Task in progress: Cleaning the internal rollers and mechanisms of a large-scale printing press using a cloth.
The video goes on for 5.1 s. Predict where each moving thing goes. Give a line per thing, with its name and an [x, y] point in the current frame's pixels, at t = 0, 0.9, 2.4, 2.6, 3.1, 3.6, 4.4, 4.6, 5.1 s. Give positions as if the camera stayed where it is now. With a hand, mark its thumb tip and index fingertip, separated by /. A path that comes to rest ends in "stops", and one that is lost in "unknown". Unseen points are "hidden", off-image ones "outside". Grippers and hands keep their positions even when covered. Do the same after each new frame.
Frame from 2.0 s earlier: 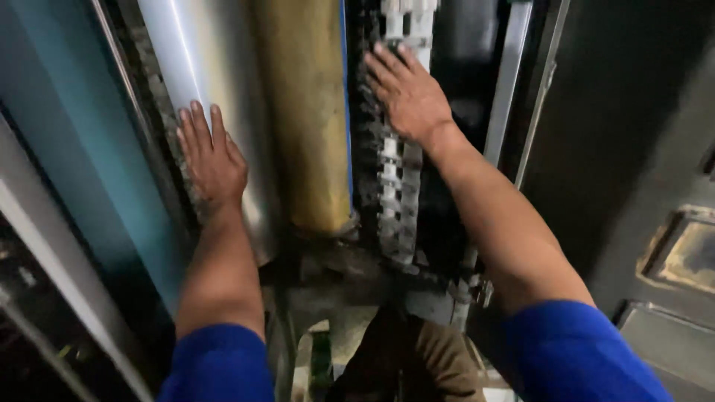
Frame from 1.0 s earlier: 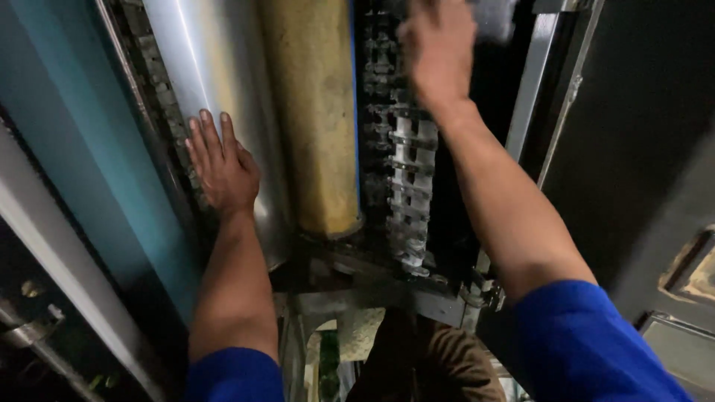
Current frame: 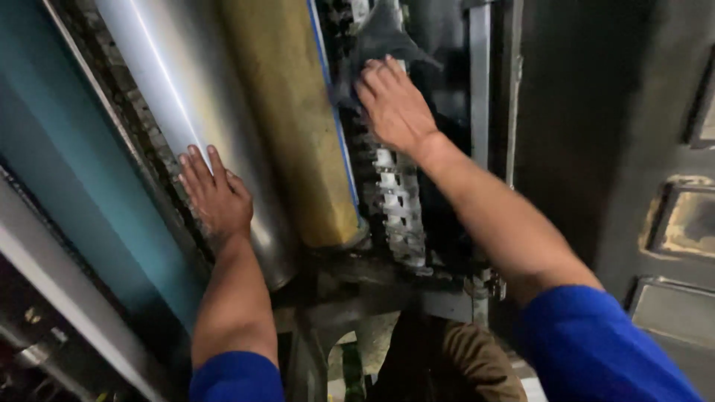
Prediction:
dark grey cleaning cloth: [382, 47] [414, 92] [368, 167] [394, 186] [383, 176] [367, 180] [418, 176] [411, 199] [398, 236]
right hand: [374, 97]/[363, 62] [408, 140]/[405, 120] [389, 217]/[381, 197] [417, 220]/[416, 206] [393, 224]/[384, 208] [384, 208]/[372, 188] [401, 220]/[393, 206] [416, 222]/[407, 203] [415, 248]/[407, 231]

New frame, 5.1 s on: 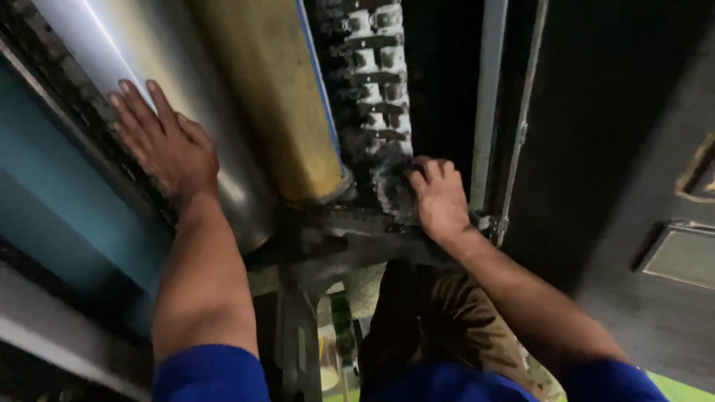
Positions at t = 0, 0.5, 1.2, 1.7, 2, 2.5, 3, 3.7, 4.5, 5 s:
dark grey cleaning cloth: [398, 176] [434, 117] [413, 22] [421, 48] [382, 26] [433, 76] [423, 57] [418, 32] [427, 157] [424, 168]
left hand: [171, 114]/[148, 76] [176, 109]/[151, 70] [185, 112]/[156, 76] [183, 110]/[157, 74] [185, 111]/[158, 75] [183, 107]/[157, 70] [182, 112]/[154, 76] [207, 106]/[160, 78] [198, 102]/[151, 72] [197, 96]/[148, 69]
right hand: [418, 188]/[408, 170] [446, 126]/[450, 108] [419, 28]/[415, 16] [415, 54]/[418, 49] [383, 46]/[412, 13] [431, 66]/[447, 60] [417, 87]/[418, 84] [423, 62]/[412, 51] [429, 166]/[425, 156] [431, 155]/[426, 161]

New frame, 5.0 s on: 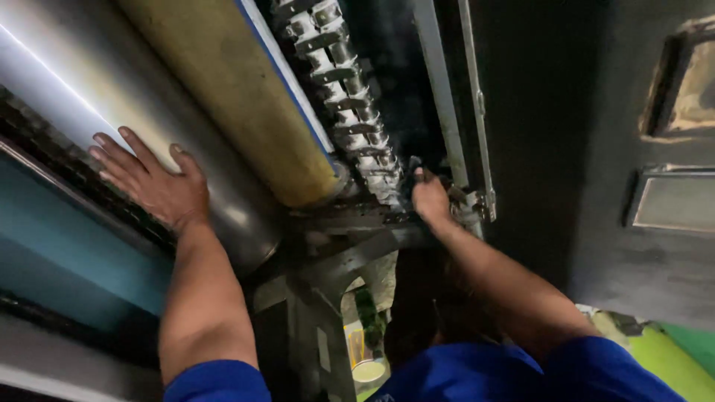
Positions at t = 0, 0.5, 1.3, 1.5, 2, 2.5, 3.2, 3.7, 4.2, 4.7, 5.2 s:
dark grey cleaning cloth: [411, 176] [398, 168] [364, 117] [365, 107] [394, 111] [397, 100] [367, 113] [325, 132] [316, 182] [335, 152] [388, 142]
left hand: [169, 147]/[118, 131] [165, 151]/[113, 132] [169, 147]/[116, 128] [169, 144]/[119, 123] [173, 144]/[121, 121] [169, 151]/[119, 129] [166, 155]/[113, 132] [165, 155]/[113, 135] [166, 158]/[112, 138] [165, 155]/[116, 129] [161, 144]/[114, 117]
right hand: [416, 164]/[414, 168] [405, 156]/[408, 171] [376, 135]/[391, 117] [349, 123]/[378, 98] [386, 130]/[391, 111] [396, 102]/[399, 89] [376, 132]/[390, 92] [358, 168]/[333, 138] [353, 210]/[334, 195] [356, 186]/[348, 169] [406, 178]/[397, 148]

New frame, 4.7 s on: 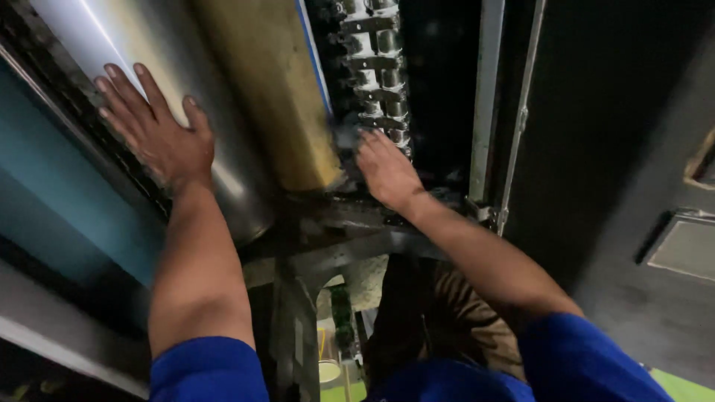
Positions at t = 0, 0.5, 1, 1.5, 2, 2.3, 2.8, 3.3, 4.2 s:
dark grey cleaning cloth: [352, 136] [405, 134] [418, 116] [409, 135] [401, 173] [409, 160] [364, 133] [368, 155] [337, 67]
left hand: [185, 107]/[142, 70] [182, 95]/[140, 59] [189, 80]/[144, 51] [180, 106]/[134, 65] [177, 103]/[131, 62] [180, 92]/[135, 63] [185, 92]/[142, 58] [184, 104]/[142, 65] [191, 100]/[148, 61]
right hand: [368, 173]/[362, 155] [418, 171]/[414, 141] [405, 137]/[425, 120] [386, 144]/[424, 132] [394, 184]/[421, 157] [402, 185]/[412, 167] [374, 167]/[359, 141] [378, 176]/[366, 151] [368, 76]/[349, 47]

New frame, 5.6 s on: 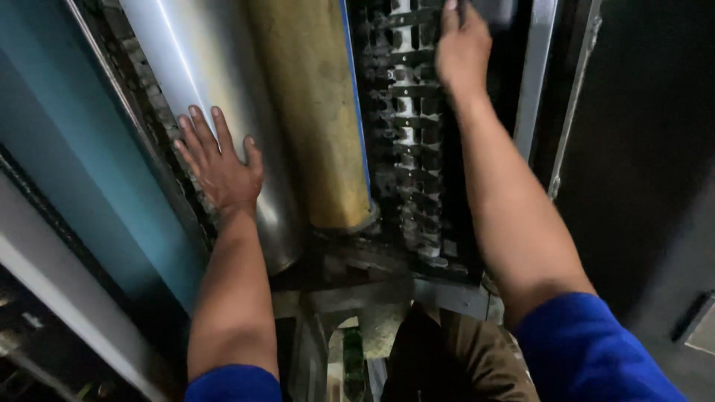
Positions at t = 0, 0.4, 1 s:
left hand: [245, 141]/[210, 110] [226, 106]/[184, 69] [190, 34]/outside
right hand: [453, 1]/outside outside outside

